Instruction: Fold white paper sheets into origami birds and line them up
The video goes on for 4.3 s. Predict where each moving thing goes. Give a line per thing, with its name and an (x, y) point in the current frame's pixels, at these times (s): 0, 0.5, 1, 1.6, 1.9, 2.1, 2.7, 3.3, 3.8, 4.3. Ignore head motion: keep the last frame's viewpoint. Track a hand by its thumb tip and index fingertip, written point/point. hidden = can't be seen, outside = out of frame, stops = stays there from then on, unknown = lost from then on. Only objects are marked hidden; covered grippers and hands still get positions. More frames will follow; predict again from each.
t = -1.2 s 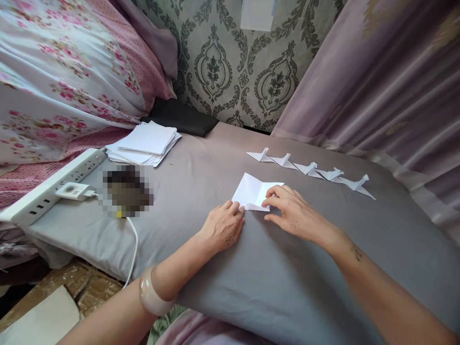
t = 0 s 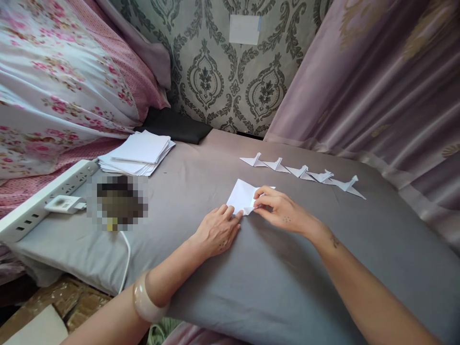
left hand: (240, 226)/(244, 213) (241, 226)/(244, 214) (242, 226)/(245, 214) (242, 226)/(244, 215) (243, 225)/(239, 221) (242, 226)/(238, 220) (241, 226)/(245, 215) (240, 225)/(245, 216) (233, 220)/(234, 217) (232, 211)/(230, 216)
right hand: (258, 209)/(254, 212) (262, 211)/(260, 209) (250, 214)/(252, 221) (255, 218)/(250, 217) (248, 217)/(245, 215) (246, 216)/(246, 216) (249, 215)/(253, 224) (252, 218)/(248, 219) (254, 224)/(242, 213) (258, 221)/(246, 212)

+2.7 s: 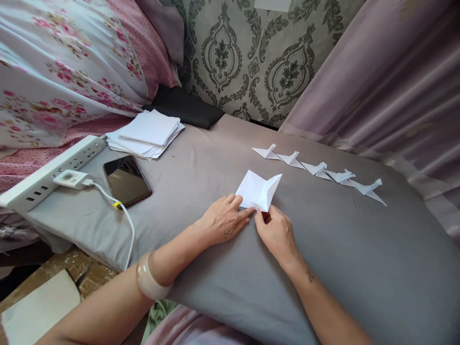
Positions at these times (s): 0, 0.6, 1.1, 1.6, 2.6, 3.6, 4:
partly folded white paper sheet: (258, 191) (258, 191) (252, 189) (253, 189) (252, 190) (251, 188) (248, 188)
left hand: (249, 220)/(254, 209) (249, 219)/(254, 210) (242, 213)/(243, 210) (241, 204)/(238, 208) (234, 204)/(237, 207) (233, 202)/(235, 206) (225, 199)/(228, 202)
right hand: (259, 210)/(262, 220) (261, 214)/(257, 214) (263, 220)/(251, 207) (268, 217)/(256, 206) (263, 219)/(255, 207) (242, 223)/(242, 205) (239, 222)/(239, 207)

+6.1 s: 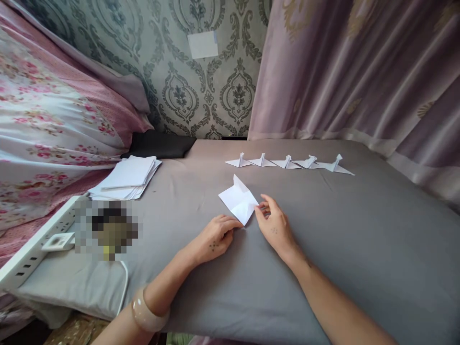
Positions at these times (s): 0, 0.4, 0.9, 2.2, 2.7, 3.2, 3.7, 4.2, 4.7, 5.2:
left hand: (231, 231)/(245, 229) (234, 217)/(244, 210) (239, 221)/(248, 211) (244, 221)/(244, 225) (250, 216)/(246, 222) (245, 216)/(246, 222) (244, 216)/(245, 221) (247, 215)/(244, 221) (240, 212)/(236, 215) (232, 208)/(229, 204)
right hand: (257, 209)/(259, 196) (260, 201)/(257, 203) (261, 204)/(257, 200) (260, 220)/(257, 224) (260, 219)/(260, 223) (270, 227)/(257, 222) (267, 228)/(255, 224) (271, 224)/(258, 217) (259, 233)/(250, 224) (246, 231)/(248, 218)

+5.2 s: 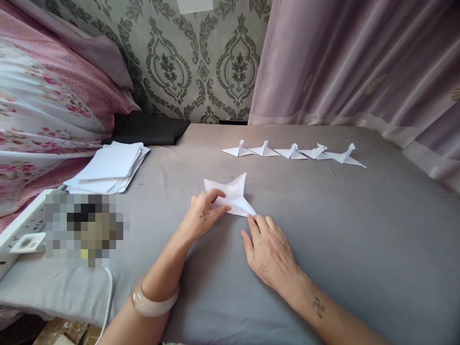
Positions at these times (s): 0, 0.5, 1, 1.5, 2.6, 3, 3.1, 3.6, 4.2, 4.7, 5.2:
left hand: (229, 206)/(226, 201) (227, 200)/(226, 208) (229, 197)/(229, 204) (226, 199)/(225, 206) (212, 224)/(218, 224) (215, 220)/(217, 221) (215, 218)/(217, 220) (214, 218)/(213, 221) (210, 220)/(220, 218) (227, 228)/(226, 226) (231, 228)/(231, 218)
right hand: (244, 233)/(246, 217) (242, 232)/(243, 213) (237, 233)/(240, 213) (237, 234)/(240, 215) (232, 220)/(236, 225) (230, 212)/(234, 220) (229, 212)/(234, 218) (228, 212)/(232, 215) (227, 213)/(231, 214) (232, 197)/(238, 203) (238, 205)/(238, 208)

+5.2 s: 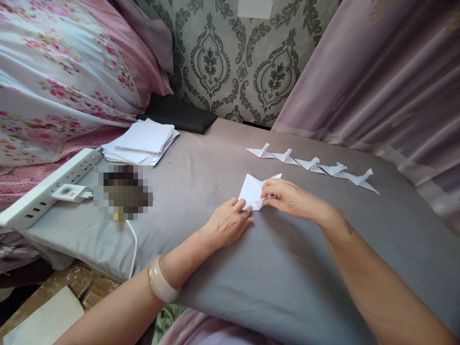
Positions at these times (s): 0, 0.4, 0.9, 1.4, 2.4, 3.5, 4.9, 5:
left hand: (253, 220)/(251, 211) (254, 221)/(253, 210) (254, 221)/(256, 211) (254, 221)/(256, 210) (252, 222)/(252, 213) (230, 210)/(236, 210) (230, 201)/(229, 205) (227, 197)/(226, 202)
right hand: (265, 200)/(264, 203) (264, 199)/(262, 204) (271, 197)/(270, 200) (259, 198)/(257, 202) (264, 219)/(255, 208) (258, 222)/(253, 213) (243, 228)/(243, 211) (240, 229)/(241, 211)

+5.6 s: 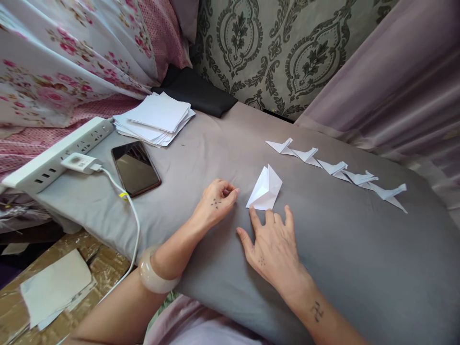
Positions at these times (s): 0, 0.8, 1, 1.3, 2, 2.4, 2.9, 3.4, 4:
partly folded white paper sheet: (265, 189) (269, 191) (268, 191) (275, 194) (266, 191) (265, 189) (263, 191) (263, 189) (265, 187)
left hand: (239, 190)/(236, 196) (250, 186)/(249, 190) (253, 188)/(257, 191) (254, 199)/(263, 202) (274, 215)/(276, 216) (276, 215)/(273, 214) (279, 211)/(272, 214) stops
right hand: (242, 229)/(251, 206) (258, 227)/(261, 210) (269, 228)/(268, 217) (287, 227)/(281, 214) (301, 223)/(294, 205) (291, 228)/(280, 211) (290, 224)/(281, 218) (296, 224)/(285, 217) (295, 236)/(281, 223)

